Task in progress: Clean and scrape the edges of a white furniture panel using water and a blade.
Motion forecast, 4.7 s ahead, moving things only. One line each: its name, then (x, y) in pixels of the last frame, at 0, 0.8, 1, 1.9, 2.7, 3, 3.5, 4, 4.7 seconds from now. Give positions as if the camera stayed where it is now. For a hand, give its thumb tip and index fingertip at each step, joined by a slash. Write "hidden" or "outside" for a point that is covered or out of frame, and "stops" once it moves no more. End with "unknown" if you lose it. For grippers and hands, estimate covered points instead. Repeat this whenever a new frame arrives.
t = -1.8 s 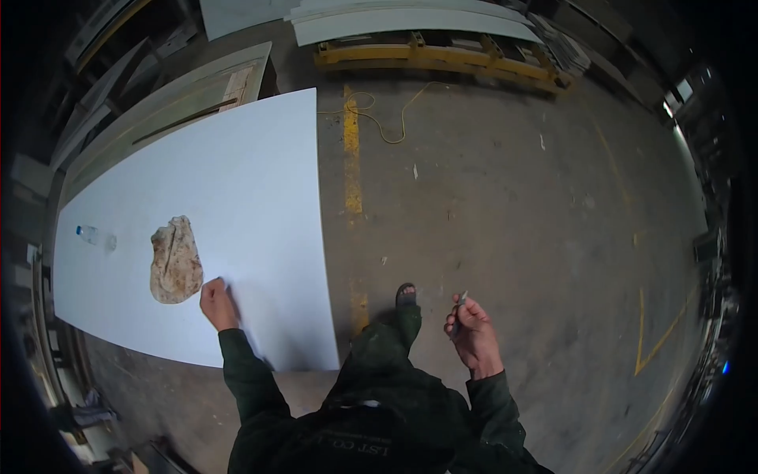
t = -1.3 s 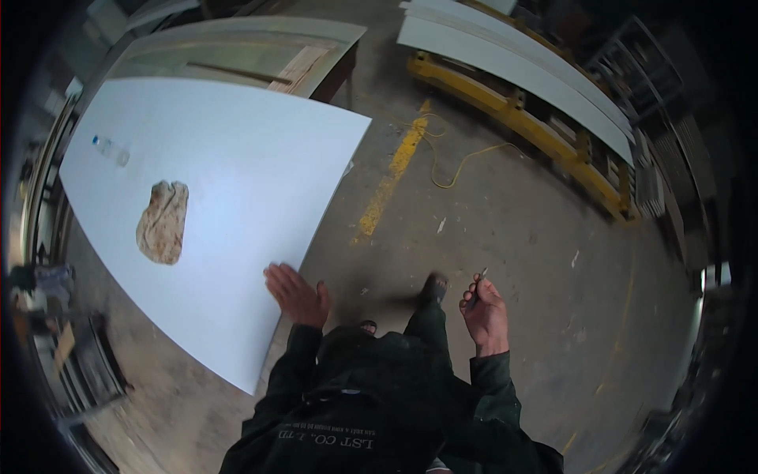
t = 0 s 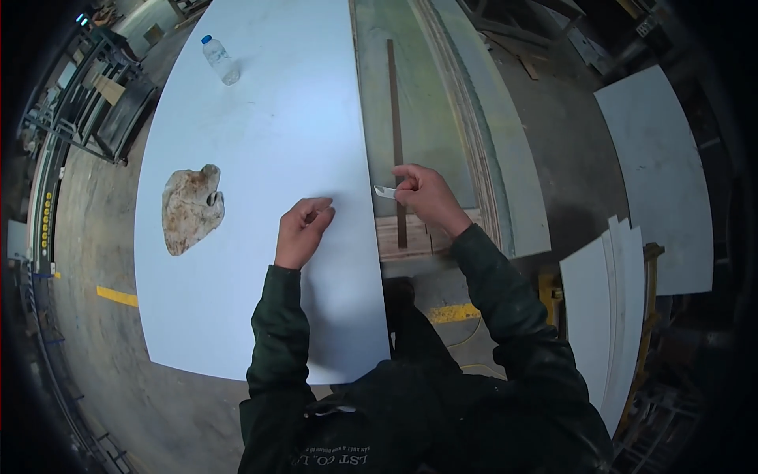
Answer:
small metal scraper blade: (387, 192) (358, 75) (355, 70) (358, 81) (365, 124) (366, 140) (370, 172) (373, 217) (382, 287)
left hand: (329, 215)/(329, 207) (349, 74)/(348, 76) (349, 68)/(345, 70) (349, 81)/(345, 83) (355, 121)/(351, 124) (356, 139)/(353, 141) (360, 171)/(357, 173) (363, 218)/(360, 220) (371, 285)/(368, 288)
right hand: (399, 197)/(395, 179) (361, 70)/(364, 71) (358, 66)/(360, 66) (361, 79)/(364, 81) (370, 119)/(375, 120) (371, 135)/(377, 136) (375, 169)/(382, 169) (379, 214)/(385, 214) (387, 283)/(393, 284)

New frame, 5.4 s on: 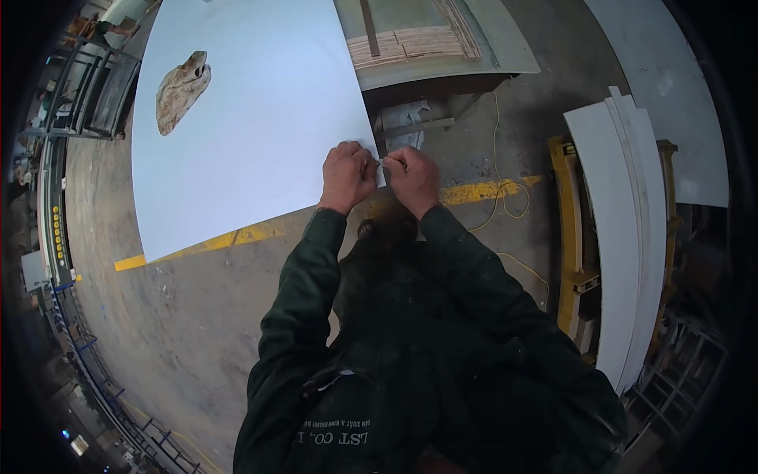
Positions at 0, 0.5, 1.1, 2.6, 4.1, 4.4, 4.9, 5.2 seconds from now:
small metal scraper blade: (380, 164) (380, 187) (433, 224) outside outside outside outside outside
left hand: (370, 164)/(367, 165) (368, 186)/(365, 189) (422, 237)/(428, 226) outside outside outside outside outside
right hand: (388, 160)/(395, 160) (388, 186)/(393, 185) (434, 229)/(431, 220) outside outside outside outside outside

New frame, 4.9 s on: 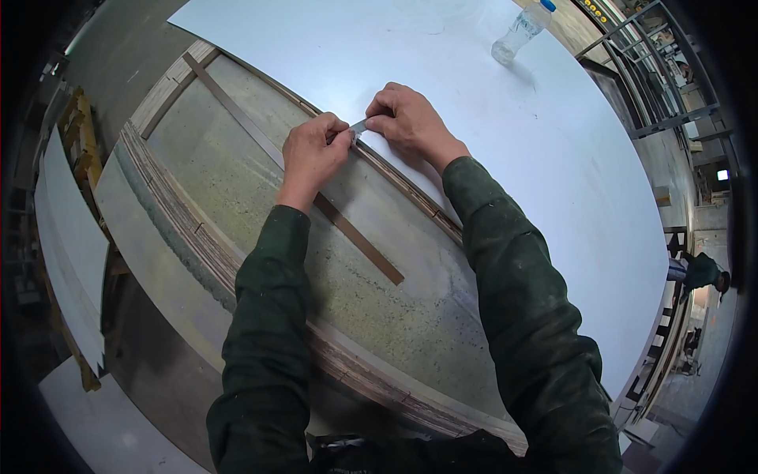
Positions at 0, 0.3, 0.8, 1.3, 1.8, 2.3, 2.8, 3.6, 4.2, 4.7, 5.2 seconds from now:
small metal scraper blade: (358, 128) (364, 132) (353, 119) (356, 131) (378, 155) (434, 207) (497, 268) (546, 319) (566, 339) (554, 316) (549, 311)
left hand: (347, 134)/(342, 132) (345, 138)/(345, 138) (334, 122)/(334, 116) (346, 139)/(346, 138) (368, 162)/(367, 161) (425, 215)/(421, 215) (491, 275)/(484, 272) (540, 325)/(537, 324) (562, 345)/(558, 343) (550, 316)/(545, 309) (545, 312)/(539, 310)
right hand: (373, 122)/(376, 118) (369, 105)/(375, 85) (382, 101)/(382, 84) (368, 126)/(370, 120) (388, 147)/(395, 141) (442, 200)/(448, 194) (506, 262)/(511, 258) (554, 312)/(558, 311) (575, 331)/(576, 330) (568, 313)/(568, 304) (563, 304)/(561, 299)

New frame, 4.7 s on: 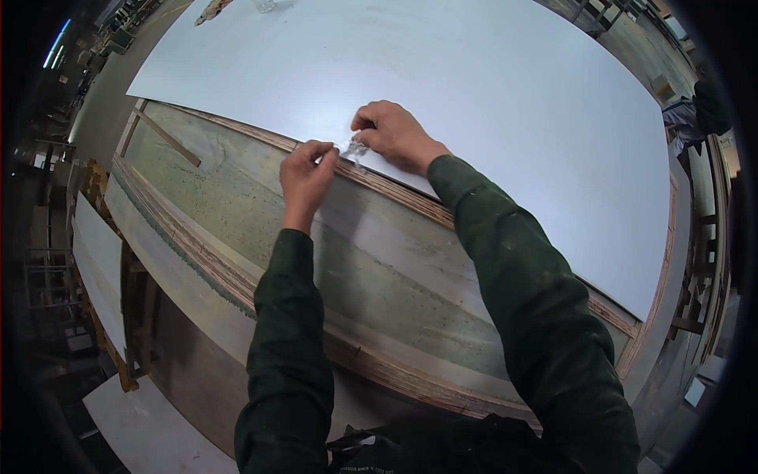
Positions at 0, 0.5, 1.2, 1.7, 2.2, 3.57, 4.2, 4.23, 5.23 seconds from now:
small metal scraper blade: (342, 148) (335, 146) (440, 194) (502, 230) (568, 266) (627, 302) (629, 311) (629, 311) (637, 391)
left hand: (334, 149)/(331, 146) (330, 149)/(326, 151) (438, 201)/(434, 206) (499, 237)/(492, 238) (568, 273)/(562, 275) (626, 310)/(622, 312) (629, 318)/(626, 320) (630, 318)/(626, 320) (639, 394)/(642, 388)
right hand: (359, 137)/(362, 129) (347, 131)/(348, 128) (453, 179)/(455, 175) (513, 217)/(513, 213) (575, 254)/(576, 250) (631, 291)/(634, 287) (633, 297)/(635, 296) (633, 297)/(635, 295) (641, 385)/(635, 385)

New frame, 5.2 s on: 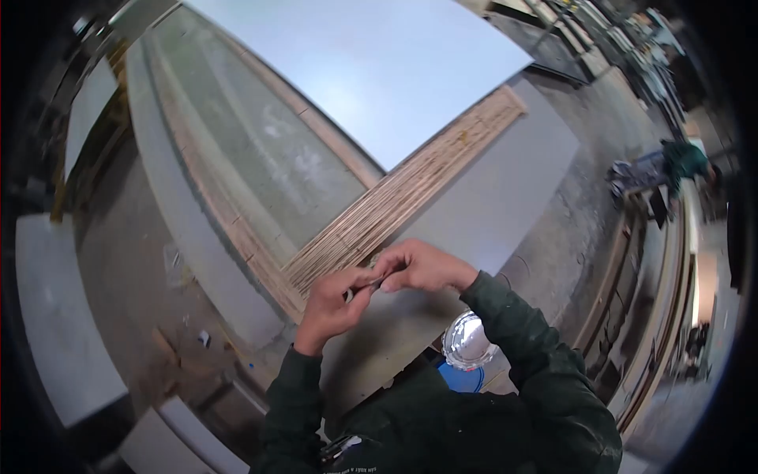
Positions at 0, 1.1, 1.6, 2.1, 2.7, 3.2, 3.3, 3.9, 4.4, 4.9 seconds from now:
small metal scraper blade: (370, 286) (349, 139) (358, 147) (336, 133) (357, 150) (369, 162) (372, 165) (401, 228) (360, 309) (366, 343)
left hand: (369, 288)/(373, 276) (339, 146)/(340, 143) (350, 154)/(349, 153) (332, 141)/(329, 139) (353, 157)/(349, 158) (364, 171)/(362, 171) (368, 174)/(364, 173) (396, 234)/(396, 226) (337, 318)/(337, 307) (366, 344)/(367, 334)
right hand: (388, 290)/(374, 281) (358, 134)/(361, 130) (366, 142)/(371, 138) (345, 128)/(348, 123) (365, 144)/(371, 140) (377, 156)/(380, 151) (380, 158)/(383, 153) (416, 220)/(405, 195) (406, 312)/(396, 305) (410, 357)/(401, 366)

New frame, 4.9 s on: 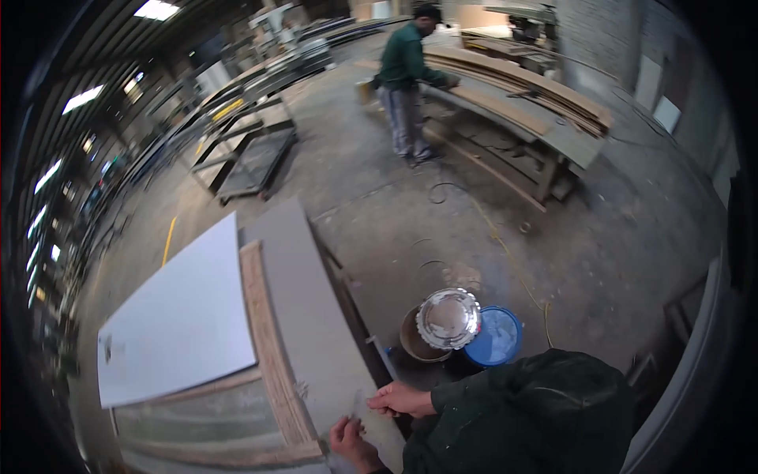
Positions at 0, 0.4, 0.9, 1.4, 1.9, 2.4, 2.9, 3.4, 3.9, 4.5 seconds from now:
left hand: (350, 421)/(348, 417) (320, 426)/(312, 423) (320, 396)/(313, 396) (442, 338)/(437, 340) (527, 299)/(517, 299) (496, 305)/(490, 311) (438, 262)/(440, 268) (445, 267)/(444, 276) (412, 225)/(413, 235) (347, 193)/(348, 198)
right hand: (367, 400)/(376, 408) (456, 339)/(451, 344) (523, 355)/(519, 355) (576, 326)/(575, 331) (629, 276)/(625, 274) (589, 235)/(586, 234) (524, 158)/(521, 160) (474, 145)/(470, 146) (437, 132)/(434, 136) (392, 123)/(389, 124)

